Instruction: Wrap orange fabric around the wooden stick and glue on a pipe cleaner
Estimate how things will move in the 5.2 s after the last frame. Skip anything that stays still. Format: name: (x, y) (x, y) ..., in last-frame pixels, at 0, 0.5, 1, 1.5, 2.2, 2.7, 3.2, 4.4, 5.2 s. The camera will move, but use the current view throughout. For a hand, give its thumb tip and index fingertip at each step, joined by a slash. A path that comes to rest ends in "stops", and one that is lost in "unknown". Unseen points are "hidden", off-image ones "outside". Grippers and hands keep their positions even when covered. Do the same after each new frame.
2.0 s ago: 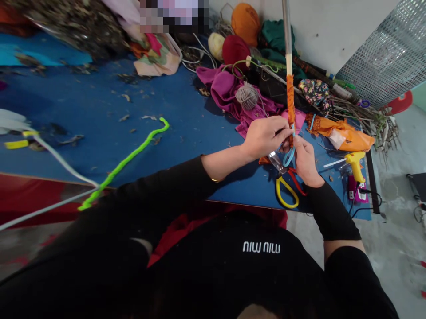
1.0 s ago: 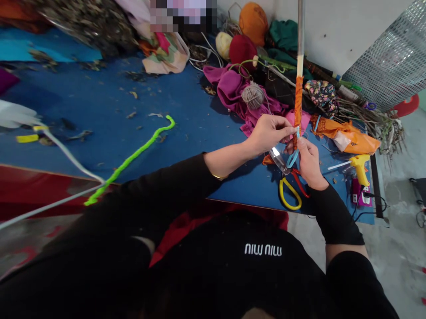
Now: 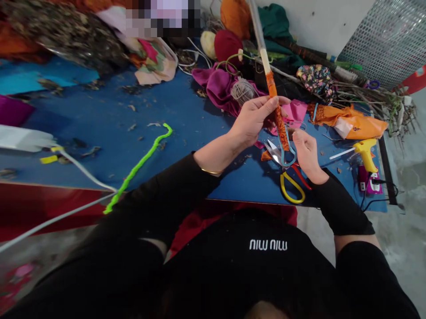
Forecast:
wooden stick with orange fabric and blue pipe cleaner loop: (268, 71) (276, 76) (278, 79) (270, 82) stops
left hand: (283, 93)/(286, 105) (287, 97)/(291, 110) (289, 103)/(291, 115) (275, 109)/(273, 104) (293, 122)/(290, 126) (284, 103)/(272, 126) (258, 65)/(247, 109) (259, 105)/(248, 109) (255, 99)/(254, 103)
right hand: (294, 131)/(284, 141) (294, 130)/(285, 139) (287, 130)/(287, 143) (308, 118)/(304, 128) (311, 118)/(303, 128) (309, 119)/(305, 120) (313, 119)/(306, 120) (311, 118)/(305, 127) (309, 121)/(303, 126)

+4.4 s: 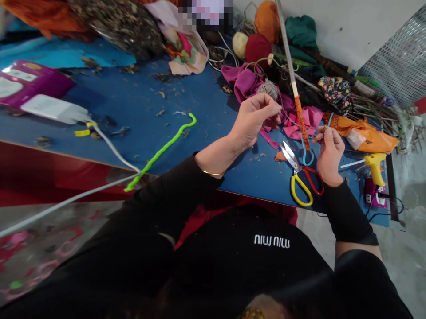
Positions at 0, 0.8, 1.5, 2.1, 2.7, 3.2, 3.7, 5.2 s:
left hand: (282, 110)/(273, 111) (280, 103)/(279, 107) (281, 102)/(273, 104) (312, 158)/(311, 156) (312, 149)/(302, 150) (312, 158)/(300, 151) (310, 156)/(296, 152) (305, 146)/(302, 148)
right hand: (329, 127)/(320, 134) (325, 129)/(318, 133) (323, 129)/(318, 132) (306, 148)/(300, 141) (302, 143)/(300, 139) (303, 146)/(297, 142) (298, 148)/(294, 152) (305, 137)/(287, 151)

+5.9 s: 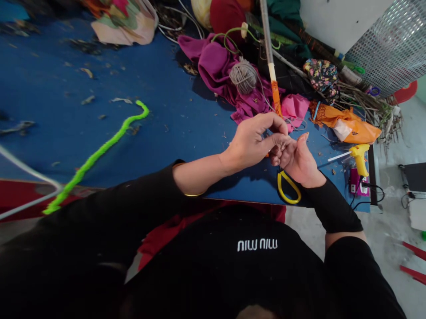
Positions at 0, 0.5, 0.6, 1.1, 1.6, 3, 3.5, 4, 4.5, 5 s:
left hand: (286, 135)/(283, 140) (290, 140)/(286, 144) (291, 140)/(285, 145) (293, 132)/(283, 137) (258, 85)/(246, 79) (281, 126)/(278, 127) (279, 125)/(283, 122) (292, 128)/(276, 131) (261, 94)/(239, 84) (279, 118)/(274, 122)
right hand: (299, 122)/(275, 146) (287, 128)/(270, 146) (284, 130)/(270, 148) (290, 126)/(269, 149) (301, 127)/(301, 141) (315, 129)/(314, 145) (346, 132)/(309, 103) (313, 152)/(275, 119) (342, 128)/(291, 115) (340, 122)/(290, 115)

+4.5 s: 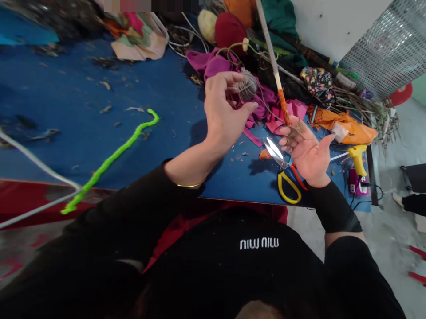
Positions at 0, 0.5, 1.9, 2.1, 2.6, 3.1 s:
wooden stick with orange fabric and blue pipe cleaner loop: (278, 82) (278, 82) (278, 82) (278, 87) (309, 59) (312, 125)
left hand: (261, 100)/(240, 92) (277, 121)/(273, 125) (274, 114)/(257, 100) (284, 120)/(277, 124) (270, 112)/(275, 107) (260, 124)/(267, 118)
right hand: (336, 128)/(288, 118) (334, 123)/(288, 118) (314, 158)/(289, 171) (309, 162)/(285, 172) (340, 118)/(341, 111) (344, 119)/(324, 116)

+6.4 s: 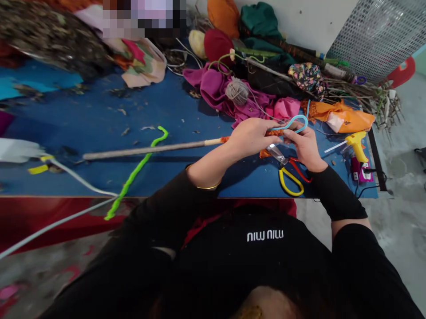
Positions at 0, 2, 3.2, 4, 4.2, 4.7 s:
wooden stick with orange fabric and blue pipe cleaner loop: (198, 144) (199, 137) (208, 143) stops
yellow hot glue gun: (356, 144) hidden (301, 161) (301, 160) (303, 160) (311, 160)
left hand: (278, 140)/(281, 133) (273, 131)/(280, 121) (274, 139)/(280, 129) (274, 139)/(282, 122) stops

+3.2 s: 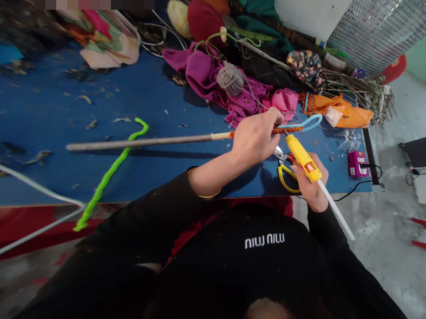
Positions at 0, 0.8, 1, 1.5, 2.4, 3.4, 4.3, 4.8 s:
wooden stick with orange fabric and blue pipe cleaner loop: (200, 138) (200, 138) (199, 138) (200, 138) (194, 137) (188, 140) stops
yellow hot glue gun: (303, 158) (303, 157) (305, 156) (313, 156) (360, 140) (361, 135) (357, 141) (357, 141)
left hand: (273, 134)/(279, 123) (273, 134)/(282, 116) (274, 134)/(281, 116) (272, 135)/(279, 117) (269, 131)/(272, 123) (267, 137)/(270, 130) (266, 137)/(268, 135) (265, 138)/(268, 137)
right hand: (290, 163)/(295, 162) (291, 161)/(295, 162) (294, 161)/(298, 164) (300, 161)/(302, 161) (348, 144)/(363, 141) (352, 141)/(366, 139) (330, 126)/(327, 122) (302, 110)/(299, 111)

